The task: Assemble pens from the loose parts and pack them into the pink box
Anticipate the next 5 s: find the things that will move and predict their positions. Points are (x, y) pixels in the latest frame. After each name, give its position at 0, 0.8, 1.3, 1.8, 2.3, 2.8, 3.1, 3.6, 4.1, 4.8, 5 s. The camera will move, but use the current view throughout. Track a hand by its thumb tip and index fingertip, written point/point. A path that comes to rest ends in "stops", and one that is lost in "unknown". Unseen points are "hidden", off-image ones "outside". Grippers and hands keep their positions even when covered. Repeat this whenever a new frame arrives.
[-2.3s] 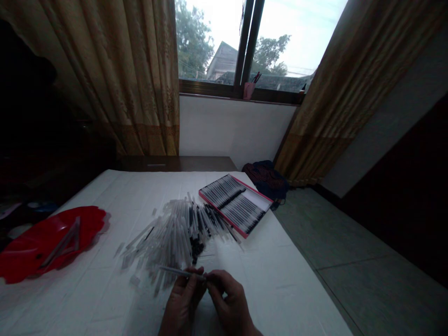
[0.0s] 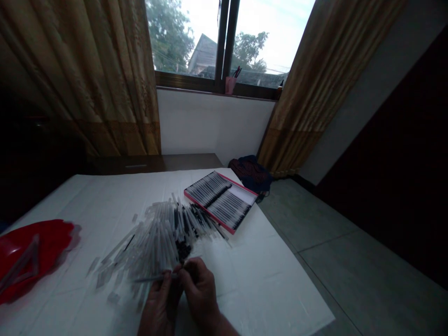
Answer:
clear pen with black ink: (155, 278) (156, 277) (162, 278) (161, 279) (164, 279) (161, 280) (158, 280) (157, 280) (162, 280) stops
right hand: (182, 272)/(182, 274) (183, 273)/(181, 278) (191, 267)/(188, 285) (187, 277)/(183, 280) (188, 276)/(185, 281) (186, 278)/(183, 282) (179, 278)/(177, 278) (176, 280)/(176, 278) (186, 283)/(184, 282) (188, 285)/(185, 288) (187, 284)/(186, 286)

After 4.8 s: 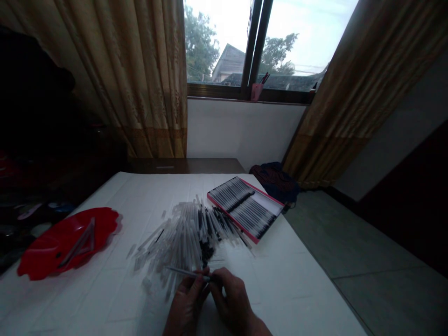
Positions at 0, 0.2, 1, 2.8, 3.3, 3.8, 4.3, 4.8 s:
clear pen with black ink: (190, 274) (191, 274) (202, 261) hidden (206, 257) stops
left hand: (206, 275)/(203, 272) (205, 276)/(204, 272) (201, 279)/(204, 273) (207, 325)/(215, 324) (146, 305)/(155, 295) (146, 291)/(156, 284) (144, 286)/(153, 276) (158, 286)/(162, 277)
right hand: (213, 284)/(210, 286) (212, 282)/(210, 284) (219, 270)/(216, 282) (236, 239)/(210, 240) (253, 242)/(231, 237) (244, 251)/(229, 247) (232, 251)/(233, 268) (223, 266)/(220, 267)

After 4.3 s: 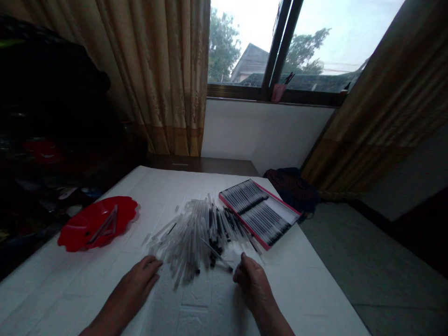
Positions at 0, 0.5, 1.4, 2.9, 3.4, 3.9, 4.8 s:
clear pen with black ink: (218, 256) (215, 255) (213, 283) (218, 279) (221, 275) stops
left hand: (156, 272)/(164, 265) (168, 274)/(172, 266) (188, 285)/(193, 276) (202, 282)/(202, 279) stops
right hand: (242, 253)/(241, 270) (231, 267)/(228, 267) (233, 289)/(227, 284) (239, 277)/(233, 270) (242, 277)/(236, 268) (243, 273)/(238, 277) (241, 276)/(241, 286)

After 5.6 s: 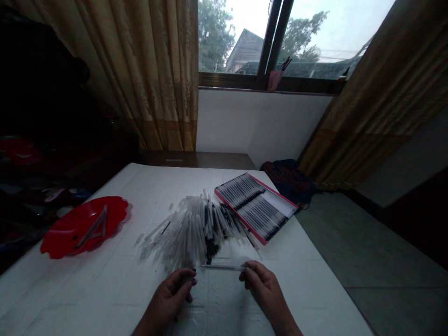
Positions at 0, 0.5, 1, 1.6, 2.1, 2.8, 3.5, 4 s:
clear pen with black ink: (223, 268) (226, 267) (225, 272) (222, 278) (219, 287) (215, 288) (222, 267) (224, 283)
left hand: (195, 281)/(194, 276) (196, 281)/(193, 275) (199, 283)/(197, 276) (202, 286)/(200, 280) (203, 291)/(202, 288) (203, 291)/(201, 289) (198, 264)/(199, 261) (213, 278)/(214, 282)
right hand: (245, 267)/(241, 273) (248, 264)/(244, 261) (248, 265)/(244, 263) (243, 271)/(239, 270) (235, 285)/(231, 292) (231, 287)/(234, 302) (243, 273)/(236, 273) (239, 287)/(235, 289)

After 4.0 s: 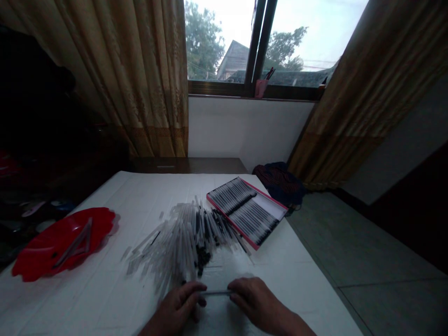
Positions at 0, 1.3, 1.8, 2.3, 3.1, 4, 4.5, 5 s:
clear pen with black ink: (216, 293) (267, 203) (263, 205) hidden hidden hidden hidden hidden
right hand: (231, 296)/(227, 299) (278, 208)/(275, 206) (272, 209)/(269, 206) (245, 246)/(236, 240) (229, 261)/(219, 256) unknown

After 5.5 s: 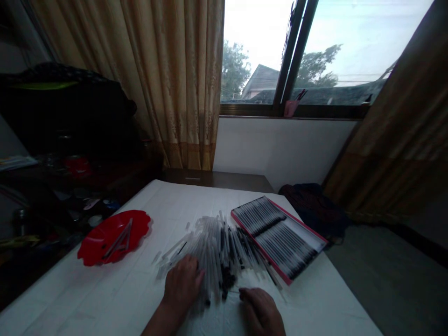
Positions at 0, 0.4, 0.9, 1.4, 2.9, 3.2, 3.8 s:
empty clear pen barrel: hidden (196, 253) (208, 288) (214, 275) (191, 283) (194, 283) (202, 279)
black ink refill: hidden hidden hidden hidden hidden (223, 243) (238, 258)
left hand: (198, 270)/(198, 269) (177, 272)/(180, 270) (186, 281)/(184, 280) (196, 262)/(193, 261) (193, 266)/(200, 267) (195, 268)/(202, 264) (203, 281)/(210, 269)
right hand: (247, 301)/(241, 294) (245, 300)/(239, 293) (246, 298)/(241, 287) (245, 298)/(241, 287) (228, 261)/(220, 258) (224, 257)/(219, 258) (261, 251)/(258, 250)

